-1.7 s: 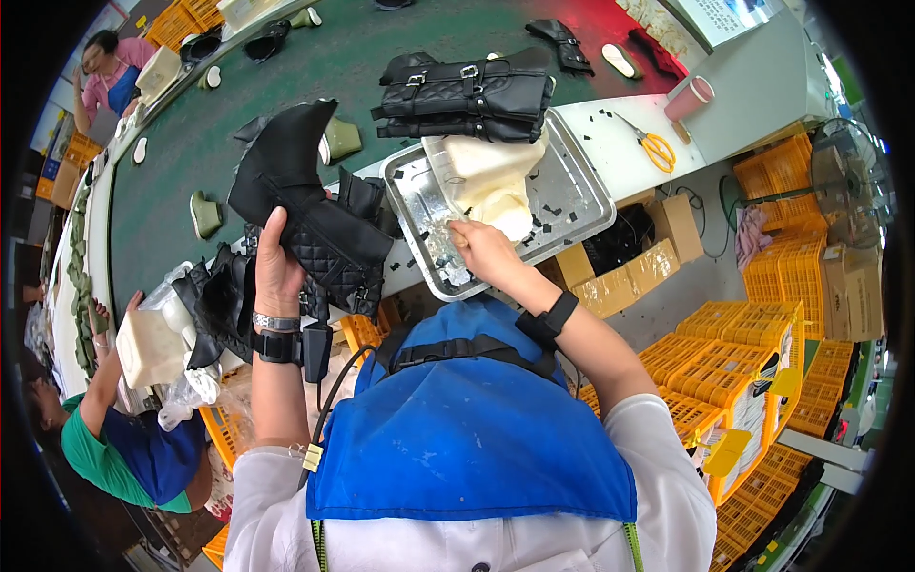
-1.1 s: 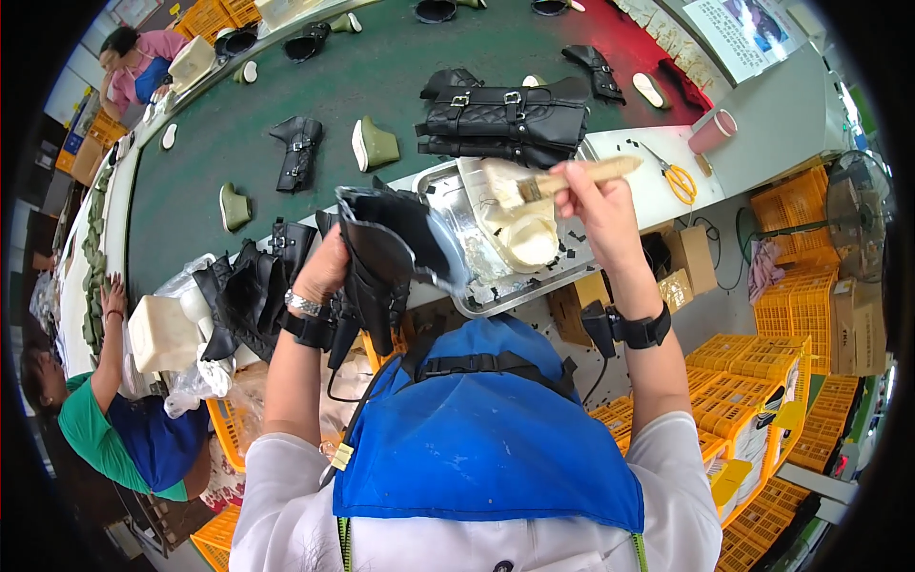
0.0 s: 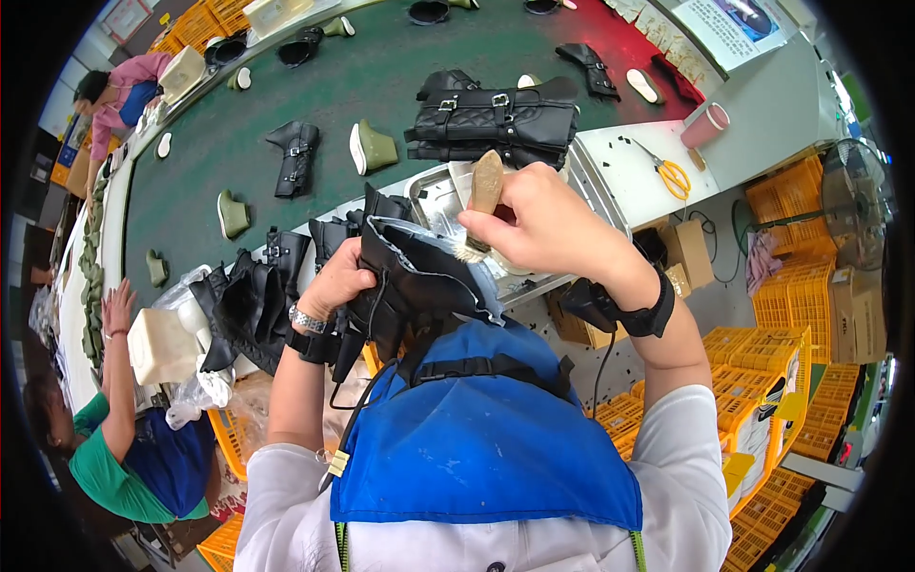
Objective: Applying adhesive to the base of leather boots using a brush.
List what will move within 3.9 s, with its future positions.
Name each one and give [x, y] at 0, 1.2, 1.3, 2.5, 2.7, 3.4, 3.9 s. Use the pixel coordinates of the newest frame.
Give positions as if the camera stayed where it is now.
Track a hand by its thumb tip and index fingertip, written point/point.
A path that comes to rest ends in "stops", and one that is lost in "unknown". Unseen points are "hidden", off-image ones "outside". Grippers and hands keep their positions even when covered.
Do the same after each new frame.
black buckled leather boot upper: [415, 279] [325, 232] [324, 232] [206, 209] [190, 201] [208, 209] [208, 209]
wooden-handled glue brush: [483, 200] [530, 206] [530, 207] [492, 222] [489, 226] [496, 217] [513, 219]
left hand: [379, 280]/[393, 263] [311, 256]/[311, 239] [312, 257]/[309, 240] [184, 211]/[189, 209] [189, 213]/[174, 214] [254, 273]/[241, 245] [266, 348]/[247, 357]
right hand: [468, 224]/[477, 216] [530, 201]/[521, 198] [530, 201]/[521, 198] [490, 220]/[484, 219] [482, 223]/[480, 221] [490, 214]/[484, 211] [505, 219]/[497, 215]

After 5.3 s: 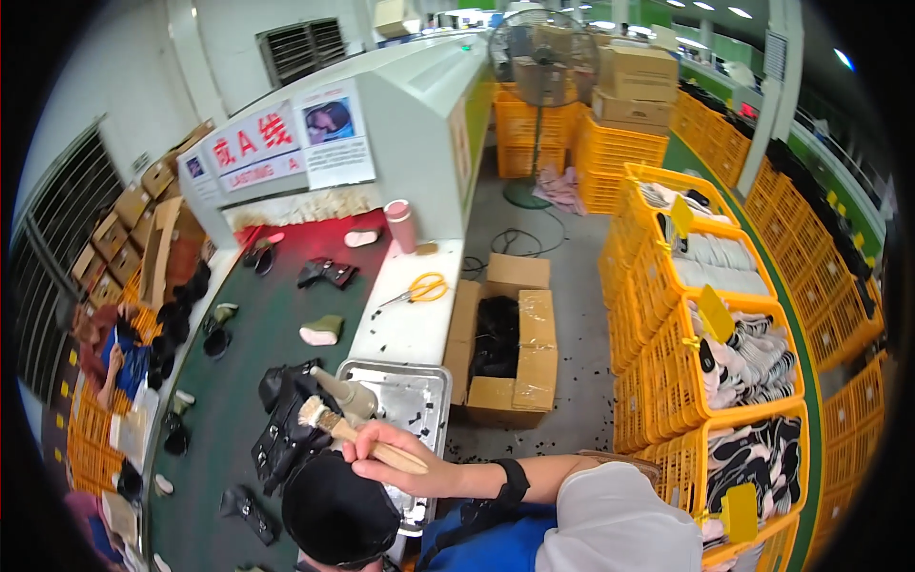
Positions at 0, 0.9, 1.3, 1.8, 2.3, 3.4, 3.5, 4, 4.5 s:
wooden-handled glue brush: [360, 436] [368, 424] [429, 393] [397, 441] [404, 437] [342, 462] [341, 459] [332, 452] [333, 452]
black buckled leather boot upper: [340, 511] [343, 494] [272, 533] [288, 571] [330, 548] [363, 534] [362, 533] [364, 528] [354, 528]
left hand: [374, 549]/[306, 524] [364, 541]/[314, 508] [316, 555]/[275, 546] outside outside/[325, 555] outside/[345, 533] [385, 571]/[341, 532] [392, 555]/[339, 537] [377, 551]/[325, 542]
right hand: [357, 472]/[362, 462] [367, 446]/[361, 440] [419, 395]/[411, 396] [391, 449]/[397, 442] [399, 448]/[408, 441] [338, 480]/[335, 478] [335, 474]/[334, 471] [322, 462]/[329, 459] [324, 464]/[336, 461]

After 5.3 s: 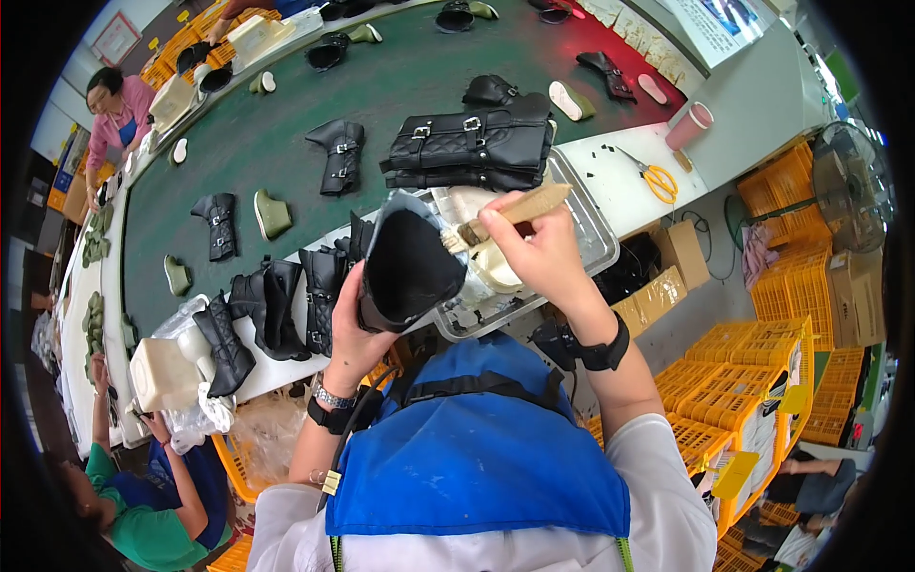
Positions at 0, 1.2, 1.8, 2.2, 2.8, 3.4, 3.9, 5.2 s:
wooden-handled glue brush: [506, 216] [477, 260] [484, 240] [511, 236] [521, 258] [546, 201] [464, 238] [484, 214]
black buckled leather boot upper: [406, 269] [380, 258] [378, 266] [372, 254] [288, 253] [394, 301] [406, 315] [403, 309]
left hand: [409, 319]/[369, 261] [376, 292]/[360, 257] [370, 294]/[371, 266] [372, 293]/[340, 253] [262, 263]/[303, 243] [381, 286]/[397, 274] [371, 290]/[397, 284] [367, 287]/[394, 281]
right hand: [484, 216]/[485, 214] [455, 261]/[455, 257] [458, 247]/[459, 245] [485, 239]/[486, 234] [512, 261]/[522, 264] [542, 194]/[529, 201] [444, 255]/[457, 251] [460, 225]/[459, 221]

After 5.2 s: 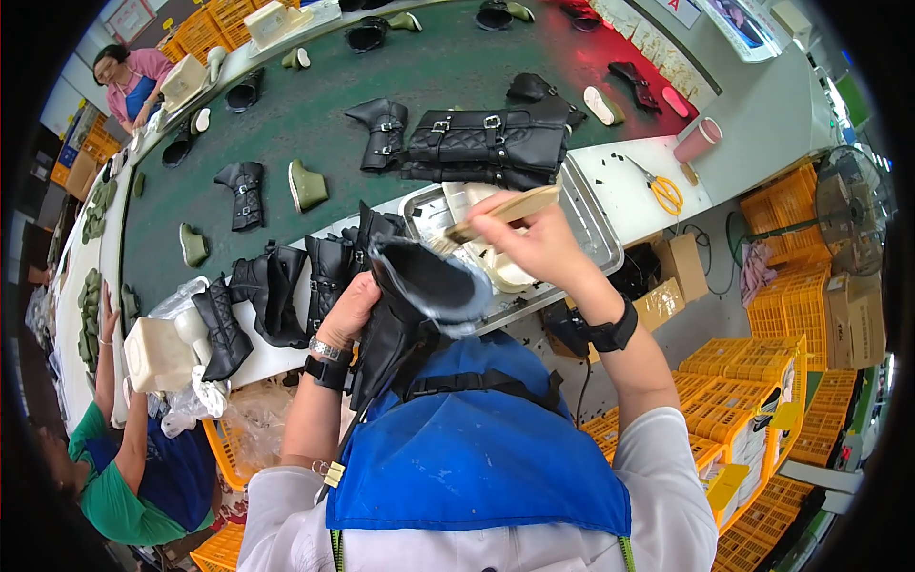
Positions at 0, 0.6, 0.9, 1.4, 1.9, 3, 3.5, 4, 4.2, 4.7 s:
wooden-handled glue brush: [500, 213] [561, 241] [553, 224] [526, 241] [499, 256] [527, 263] [521, 254] stops
black buckled leather boot upper: [412, 303] [343, 273] [364, 274] [375, 270] [378, 269] [292, 250] [278, 248] [274, 186] [276, 170] [155, 193]
left hand: [378, 279]/[403, 274] [322, 276]/[361, 275] [338, 291]/[345, 260] [353, 296]/[349, 264] [345, 296]/[343, 267] [285, 284]/[304, 255] [294, 284]/[298, 267] [303, 228]/[308, 202] [303, 210]/[304, 185] [165, 202]/[160, 194]
right hand: [479, 222]/[477, 218] [550, 235]/[547, 239] [544, 217]/[535, 221] [497, 249]/[494, 250] [474, 276]/[476, 271] [522, 268]/[532, 269] [571, 269]/[569, 263] [601, 318]/[599, 327] [579, 384]/[573, 383] [571, 366]/[571, 368]

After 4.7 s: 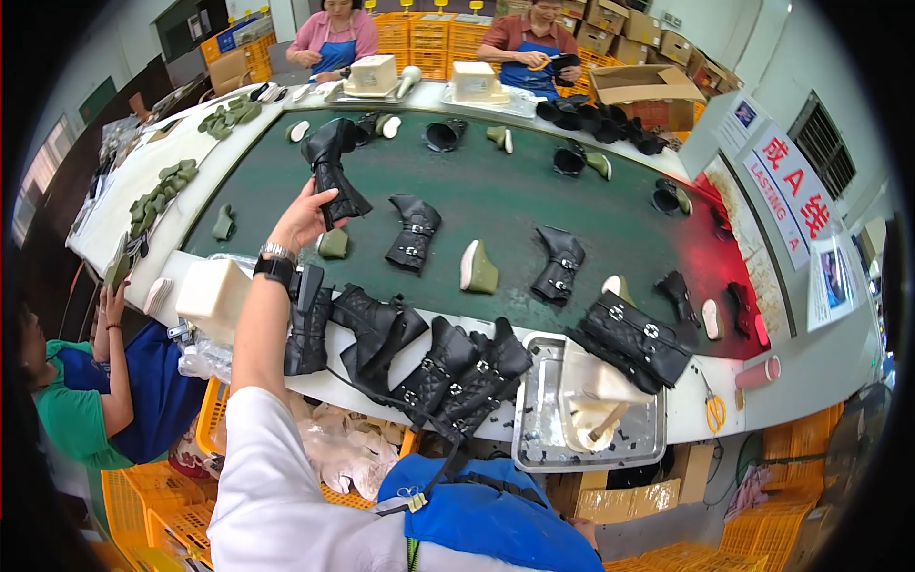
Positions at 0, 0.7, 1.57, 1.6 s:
black buckled leather boot upper: [333, 172] [273, 206] [294, 229] [294, 229]
left hand: [336, 187]/[331, 172] [305, 235]/[276, 223] [399, 372]/[391, 334] [399, 385]/[389, 347]
right hand: [571, 520]/[569, 521] [584, 536]/[579, 538] [570, 506]/[565, 505] [571, 505]/[564, 505]

